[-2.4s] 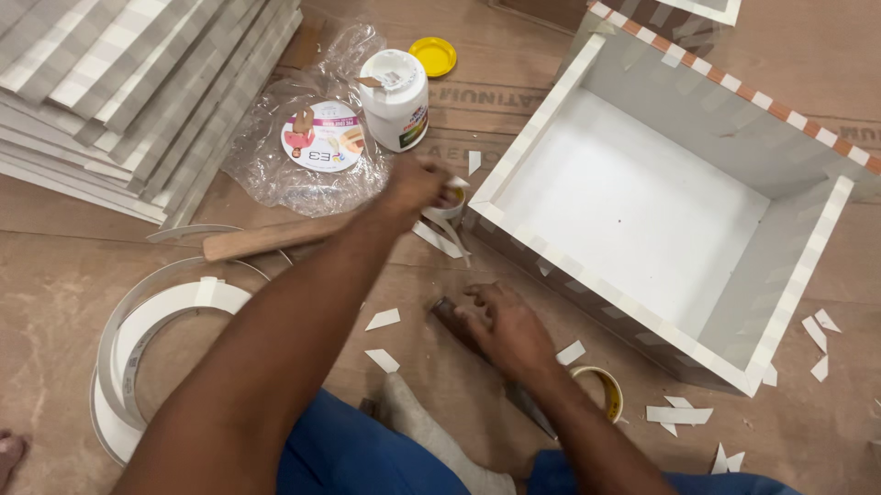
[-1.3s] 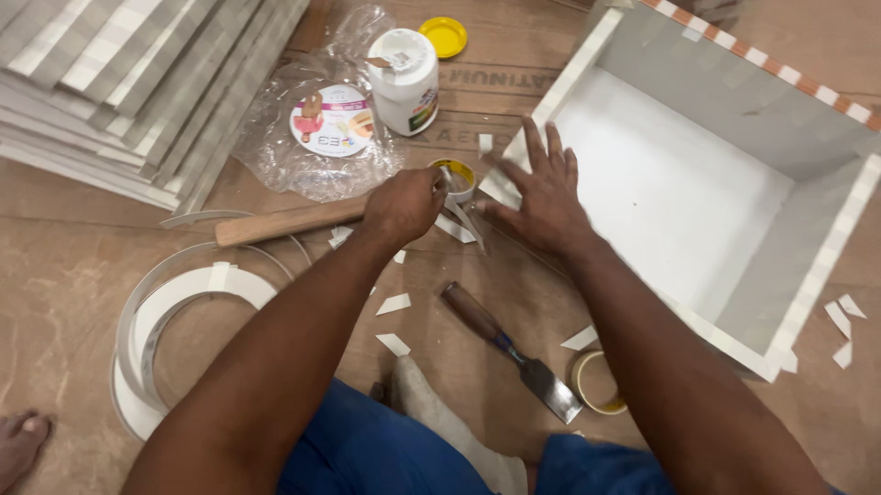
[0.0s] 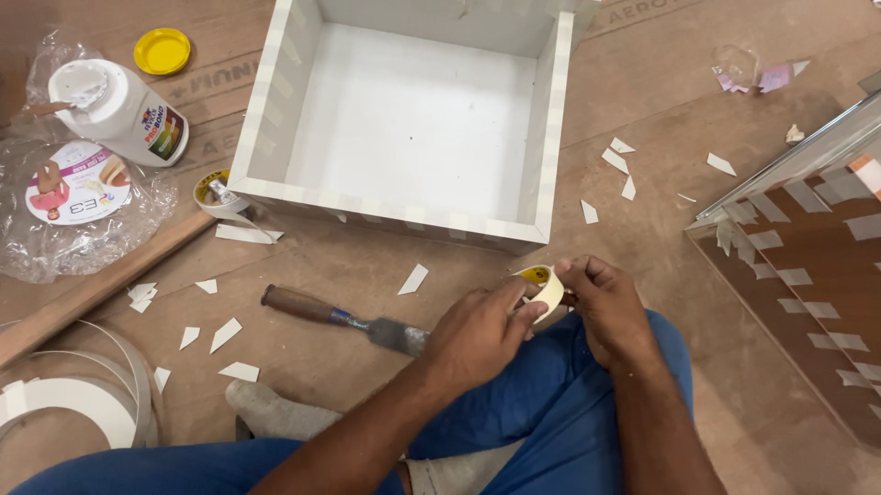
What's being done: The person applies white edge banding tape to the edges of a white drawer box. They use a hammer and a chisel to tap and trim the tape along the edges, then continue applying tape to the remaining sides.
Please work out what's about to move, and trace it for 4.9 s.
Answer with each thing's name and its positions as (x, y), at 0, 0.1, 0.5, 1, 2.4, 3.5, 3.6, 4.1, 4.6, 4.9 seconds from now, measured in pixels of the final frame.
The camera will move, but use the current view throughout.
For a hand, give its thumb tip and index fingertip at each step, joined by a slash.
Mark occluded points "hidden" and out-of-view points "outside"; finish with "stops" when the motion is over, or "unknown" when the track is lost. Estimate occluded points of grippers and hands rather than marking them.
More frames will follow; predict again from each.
masking tape roll with yellow core: (537, 293) (525, 286) (451, 225) (503, 195) (440, 242) (480, 271) (483, 277) (505, 260) (488, 264) (481, 262)
left hand: (541, 304)/(535, 295) (544, 300)/(536, 288) (492, 255)/(471, 221) (527, 242)/(524, 197) (463, 266)/(452, 233) (504, 288)/(493, 281) (508, 279)/(492, 287) (529, 260)/(514, 260) (505, 264)/(493, 268) (497, 262)/(486, 261)
right hand: (564, 262)/(557, 276) (565, 258)/(554, 272) (544, 262)/(573, 207) (551, 233)/(552, 222) (539, 227)/(543, 223) (587, 221)/(584, 231) (581, 209)/(576, 220) (557, 204)/(553, 208) (531, 213)/(533, 217) (515, 260)/(537, 210)

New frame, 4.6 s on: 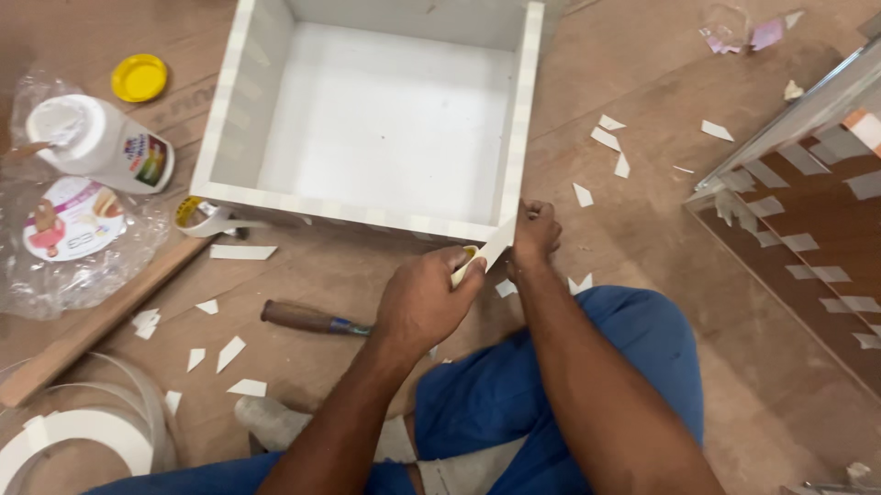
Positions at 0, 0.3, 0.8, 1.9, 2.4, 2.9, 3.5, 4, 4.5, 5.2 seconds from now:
masking tape roll with yellow core: (464, 263) (458, 261) (432, 270) hidden (341, 244) (336, 251) (312, 234) (445, 306) (424, 279) (429, 292)
left hand: (481, 261)/(474, 265) (474, 259)/(466, 259) (446, 262)/(437, 279) (421, 253)/(408, 263) (356, 235)/(368, 255) (370, 216)/(348, 228) (351, 219)/(331, 218) (457, 315)/(451, 310) (433, 270)/(447, 284) (434, 281)/(451, 289)
right hand: (519, 201)/(523, 204) (499, 254)/(517, 200) (496, 247)/(506, 205) (433, 250)/(463, 232) (444, 273)/(455, 222) (463, 282)/(456, 233) (446, 258)/(411, 192) (455, 245)/(465, 227) (414, 201)/(419, 193) (410, 200)/(416, 201)

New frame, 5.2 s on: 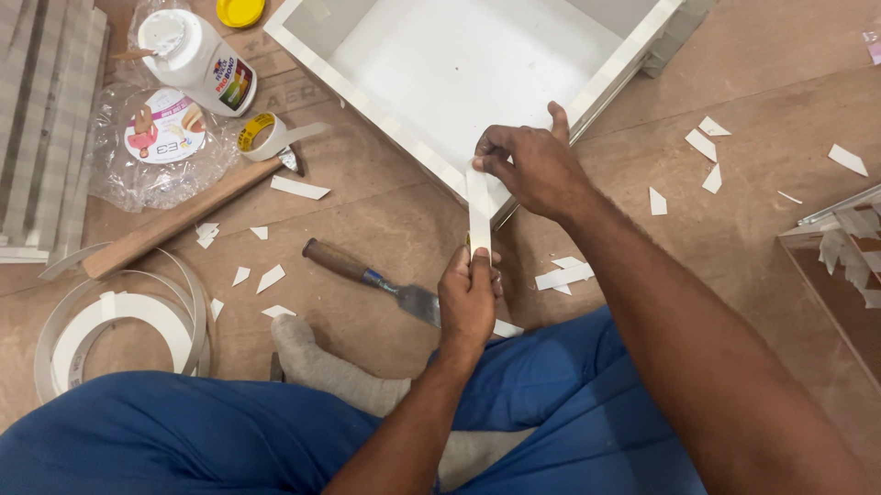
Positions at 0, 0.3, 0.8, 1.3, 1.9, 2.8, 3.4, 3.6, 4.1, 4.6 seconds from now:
white drawer box: (475, 66) (475, 66) (471, 68) (469, 68) (470, 80) (462, 82) (451, 92) stops
masking tape roll with yellow core: (476, 258) (478, 259) (479, 257) (486, 271) (517, 282) (535, 257) (517, 266) (526, 282) (495, 276) (489, 275)
left hand: (484, 248)/(500, 260) (484, 251)/(500, 263) (488, 247)/(501, 264) (488, 250)/(505, 267) (500, 244)/(521, 272) (507, 238)/(526, 245) (536, 288)/(549, 276) (533, 282)/(529, 280) (507, 266)/(520, 288) (504, 266)/(515, 283)
right hand: (476, 160)/(482, 163) (476, 162)/(484, 166) (472, 182)/(479, 177) (479, 174)/(478, 186) (477, 257)/(482, 185) (499, 238)/(498, 204) (534, 263)/(528, 229) (525, 230)/(541, 231) (490, 174)/(508, 170) (494, 173)/(512, 168)

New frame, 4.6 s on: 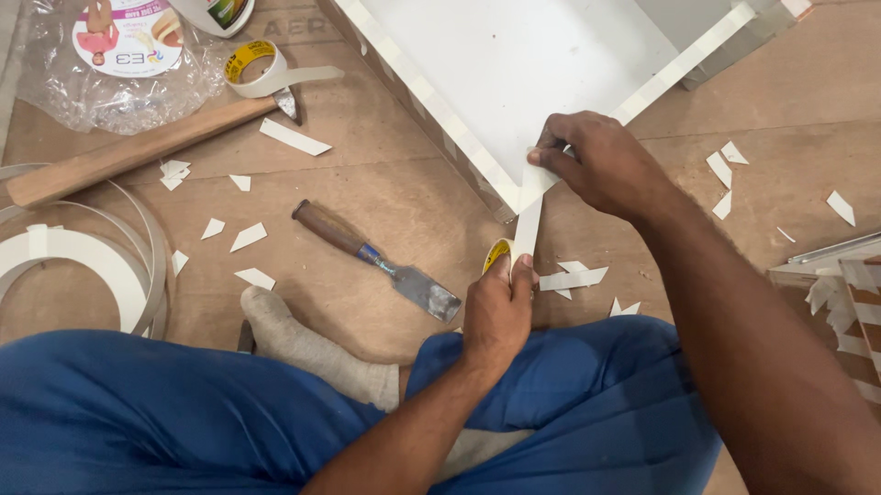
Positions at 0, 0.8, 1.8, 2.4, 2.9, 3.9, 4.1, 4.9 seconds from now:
white drawer box: (523, 66) (523, 66) (526, 63) (530, 52) (534, 54) (588, 56) (577, 56) (586, 44)
masking tape roll with yellow core: (505, 264) (493, 265) (482, 237) (449, 234) (423, 231) (343, 184) (349, 182) (388, 197)
left hand: (525, 257)/(529, 276) (516, 254)/(514, 275) (488, 224)/(480, 258) (484, 199)/(471, 213) (438, 227)/(421, 236) (357, 196)/(357, 196) (364, 192)/(362, 190) (395, 222)/(404, 220)
right hand: (533, 157)/(550, 155) (529, 181)/(527, 158) (505, 234)/(526, 176) (497, 201)/(525, 181) (532, 214)/(568, 193) (450, 166)/(463, 130) (405, 165)/(394, 121) (411, 182)/(422, 178)

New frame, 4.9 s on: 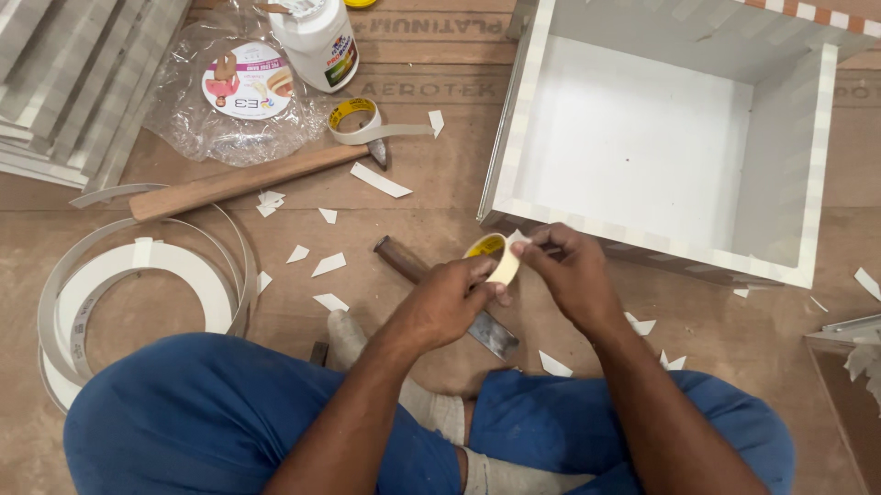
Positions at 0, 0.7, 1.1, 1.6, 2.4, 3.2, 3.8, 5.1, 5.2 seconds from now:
white drawer box: (663, 146) (663, 146) (663, 146) (663, 146) (663, 146) (663, 146) (661, 135) (649, 128) (649, 128)
masking tape roll with yellow core: (491, 260) (518, 257) (512, 255) (508, 255) (511, 256) (524, 261) (524, 254) (466, 234) (457, 231)
left hand: (505, 287)/(506, 284) (532, 266)/(532, 271) (539, 248)/(543, 259) (530, 252)/(529, 259) (525, 244)/(532, 257) (524, 240)/(541, 252) (518, 231)/(539, 244) (490, 236)/(483, 236) (487, 233)/(476, 237)
right hand: (516, 249)/(519, 244) (524, 170)/(540, 162) (487, 163)/(513, 153) (485, 163)/(511, 156) (491, 179)/(503, 160) (507, 221)/(532, 181) (504, 220)/(535, 203) (534, 190)/(554, 202) (534, 190)/(554, 200)

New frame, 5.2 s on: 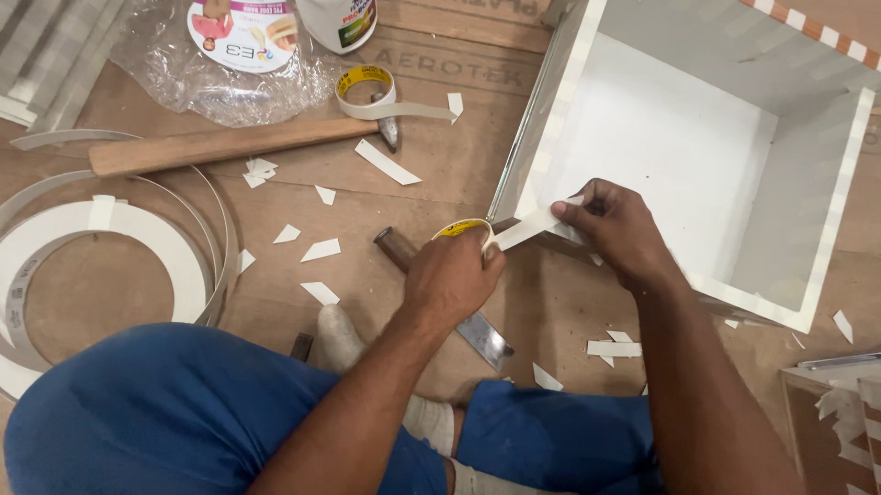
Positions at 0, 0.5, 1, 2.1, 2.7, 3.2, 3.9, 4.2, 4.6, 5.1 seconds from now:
masking tape roll with yellow core: (465, 239) (467, 242) (470, 239) (456, 235) (455, 195) (493, 181) (477, 218) (500, 237) (482, 202) (481, 211)
left hand: (499, 248)/(485, 248) (500, 246)/(484, 245) (501, 247)/(488, 243) (496, 232)/(474, 249) (498, 206)/(471, 211) (509, 202)/(505, 203) (471, 253)/(469, 243) (511, 267)/(497, 236) (494, 199)/(482, 199) (497, 212)/(487, 213)
right hand: (555, 206)/(575, 221) (554, 200)/(573, 216) (556, 201)/(570, 215) (559, 191)/(562, 205) (504, 217)/(549, 211) (514, 208)/(591, 169) (514, 248)/(528, 217) (563, 220)/(551, 219) (562, 176)/(562, 191) (555, 179)/(561, 191)

